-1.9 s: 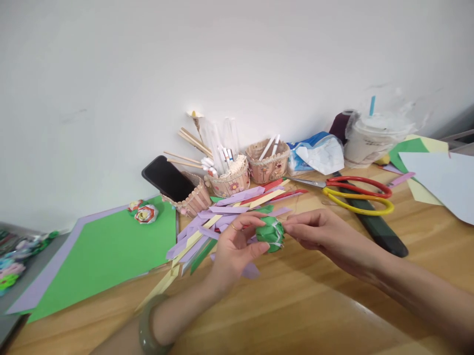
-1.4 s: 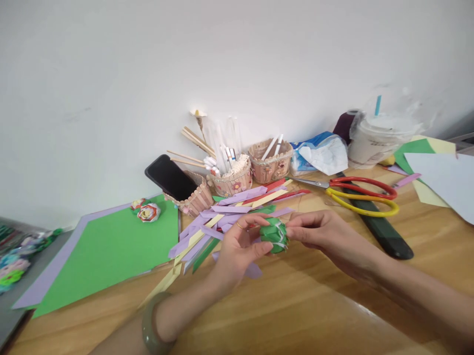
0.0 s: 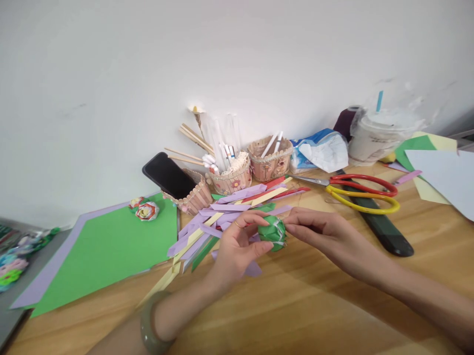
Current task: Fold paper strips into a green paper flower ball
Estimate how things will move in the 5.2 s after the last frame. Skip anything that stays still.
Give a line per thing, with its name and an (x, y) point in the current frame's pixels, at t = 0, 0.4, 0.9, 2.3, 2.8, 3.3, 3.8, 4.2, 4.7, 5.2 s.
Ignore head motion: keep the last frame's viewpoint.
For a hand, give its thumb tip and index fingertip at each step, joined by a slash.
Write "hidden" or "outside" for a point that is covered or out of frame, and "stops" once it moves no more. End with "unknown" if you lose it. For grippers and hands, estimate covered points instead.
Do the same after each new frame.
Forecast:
green paper flower ball: (273, 233) (275, 236) (274, 235) (267, 236) (266, 241) (264, 251) (267, 266) (267, 254) (274, 235) (274, 237)
left hand: (274, 246)/(265, 227) (278, 252)/(270, 231) (278, 249)/(269, 231) (255, 217)/(269, 216) (257, 218)/(275, 221) (257, 216)/(273, 232) (263, 223)/(272, 248) (245, 207)/(267, 226) (292, 255)/(277, 222) (284, 249)/(280, 224)
right hand: (284, 226)/(279, 240) (279, 233)/(288, 247) (277, 231)/(285, 244) (294, 236)/(271, 228) (286, 245)/(271, 240) (282, 262)/(263, 224) (277, 268)/(270, 259) (281, 262)/(263, 238) (277, 244)/(273, 223) (271, 245)/(277, 230)

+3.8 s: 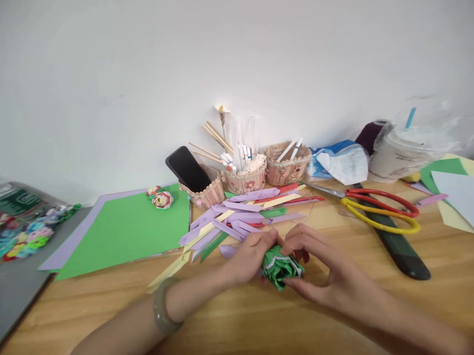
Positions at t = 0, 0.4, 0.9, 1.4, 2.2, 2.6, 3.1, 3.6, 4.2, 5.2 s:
green paper flower ball: (281, 267) (283, 256) (290, 240) (289, 242) (277, 223) (263, 226) (160, 217) (159, 215) (137, 204) (130, 208)
pile of colored paper strips: (236, 217) (236, 217) (236, 217) (236, 217) (236, 217) (236, 217) (236, 217) (236, 217) (236, 217) (251, 221)
left hand: (278, 226)/(283, 252) (262, 208)/(280, 230) (305, 261)/(291, 227) (298, 253)/(294, 230) (284, 239)/(272, 210) (266, 245)/(258, 211) (162, 223)/(156, 209) (164, 225)/(146, 205) (128, 211)/(127, 190) (244, 258)/(248, 221)
right hand: (288, 271)/(283, 261) (292, 266)/(278, 240) (289, 248)/(288, 227) (283, 249)/(290, 234) (282, 239)/(279, 214) (284, 237)/(275, 222) (278, 242)/(270, 240) (277, 243)/(271, 242) (275, 244)/(270, 245) (275, 254)/(265, 221)

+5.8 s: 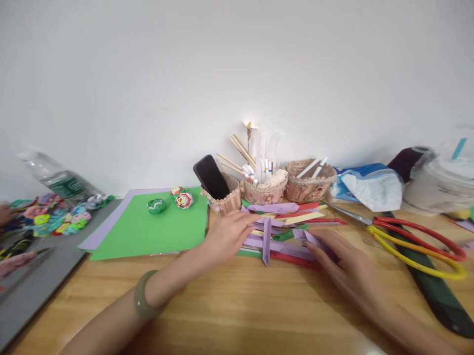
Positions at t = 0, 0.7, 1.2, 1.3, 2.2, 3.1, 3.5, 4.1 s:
purple folded paper strip: (313, 240) (300, 237) (277, 228) (282, 229) (275, 227) (291, 222) (303, 213) (292, 224)
left hand: (254, 227)/(262, 218) (267, 235)/(262, 231) (276, 229)/(274, 218) (272, 229)/(272, 225) (267, 221)/(268, 221) (253, 234)/(252, 238) (249, 219)/(251, 225) (284, 237)/(274, 238)
right hand: (309, 243)/(301, 235) (312, 238)/(300, 228) (288, 229)/(278, 225) (282, 231)/(272, 226) (287, 231)/(287, 242) (289, 229)/(287, 231) (301, 218)/(300, 223) (283, 234)/(284, 233)

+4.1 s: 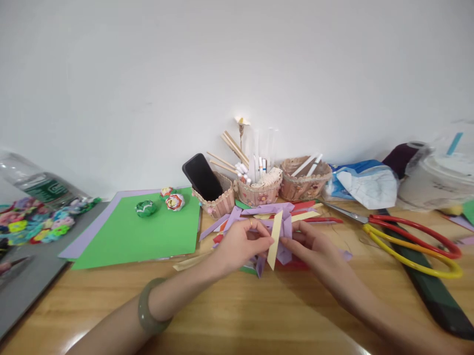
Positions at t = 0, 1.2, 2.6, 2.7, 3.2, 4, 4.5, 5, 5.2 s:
yellow folded paper strip: (275, 240) (276, 246) (271, 231) (271, 231) (270, 227) (278, 224) (283, 222) (267, 230) (271, 232)
light purple folded paper strip: (233, 220) (233, 220) (233, 220) (233, 220) (232, 222) (255, 201) (276, 227) (264, 231) (270, 233)
purple folded paper strip: (287, 226) (278, 236) (281, 221) (278, 222) stops
left hand: (278, 240)/(268, 241) (275, 248)/(270, 250) (236, 216)/(242, 219) (232, 216)/(238, 220) (218, 221)/(218, 228) (246, 219)/(246, 220) (280, 251)/(272, 251) (274, 253)/(273, 263) (276, 247)/(277, 240)
right hand: (278, 237)/(279, 235) (277, 242)/(276, 252) (292, 233)/(286, 227) (291, 235)/(284, 230) (284, 236)/(282, 235) (287, 227)/(285, 236) (283, 235)/(282, 245) (278, 247)/(276, 256) (279, 245)/(277, 257)

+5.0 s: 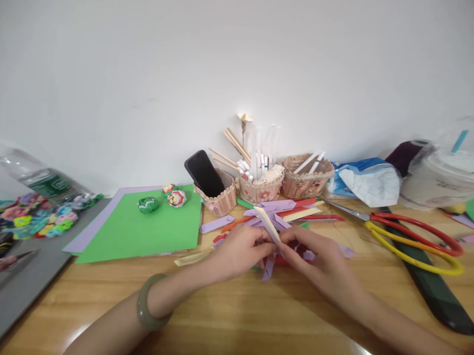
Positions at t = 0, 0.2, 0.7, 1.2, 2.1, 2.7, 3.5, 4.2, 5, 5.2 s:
yellow folded paper strip: (269, 226) (273, 228) (268, 222) (266, 221) (268, 224) (279, 247) (301, 251) (297, 265) stops
light purple folded paper strip: (266, 227) (272, 229) (267, 224) (265, 221) (266, 224) (277, 242) (265, 223) (268, 221) (280, 240) (280, 241)
purple folded paper strip: (277, 219) (277, 219) (277, 219) (286, 231) (291, 222) (287, 215) (287, 215) (290, 220) (281, 240) (281, 241)
left hand: (275, 249)/(274, 259) (278, 242)/(279, 236) (276, 227)/(273, 230) (273, 223)/(269, 226) (279, 228)/(276, 228) (287, 253)/(283, 255) (271, 226)/(272, 227) (276, 223)/(278, 220) (292, 242)/(293, 243) (288, 239)/(291, 242)
right hand: (280, 243)/(277, 251) (280, 241)/(278, 252) (297, 219)/(295, 228) (295, 228)/(295, 233) (294, 224)/(292, 228) (282, 239)/(282, 246) (303, 228)/(315, 244) (295, 223)/(296, 234) (284, 238)/(288, 249) (281, 239)/(279, 244)

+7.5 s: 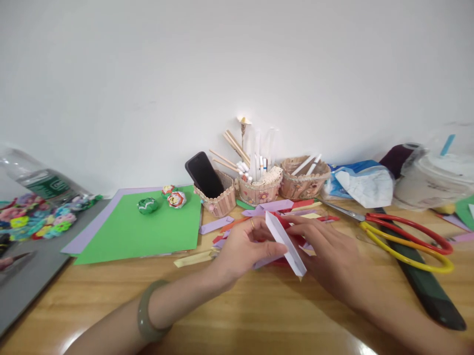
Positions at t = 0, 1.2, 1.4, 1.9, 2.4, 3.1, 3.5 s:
pile of colored paper strips: (267, 232) (267, 232) (267, 232) (267, 232) (267, 232) (258, 239) (257, 239)
light purple folded paper strip: (284, 243) (275, 228) (271, 224) (265, 219) (263, 217) (233, 188) (231, 187)
red folded paper strip: (285, 227) (277, 240) (280, 245) (276, 233) (275, 233) (236, 201) (230, 196)
left hand: (292, 248)/(285, 232) (280, 231)/(279, 226) (282, 234)/(281, 235) (275, 226)/(274, 228) (272, 223)/(271, 224) (236, 184)/(241, 176) (235, 183)/(241, 177)
right hand: (293, 236)/(285, 235) (282, 235)/(288, 234) (279, 237)/(282, 246) (285, 242)/(268, 228) (282, 237)/(264, 226) (274, 216)/(265, 208) (268, 222)/(267, 222)

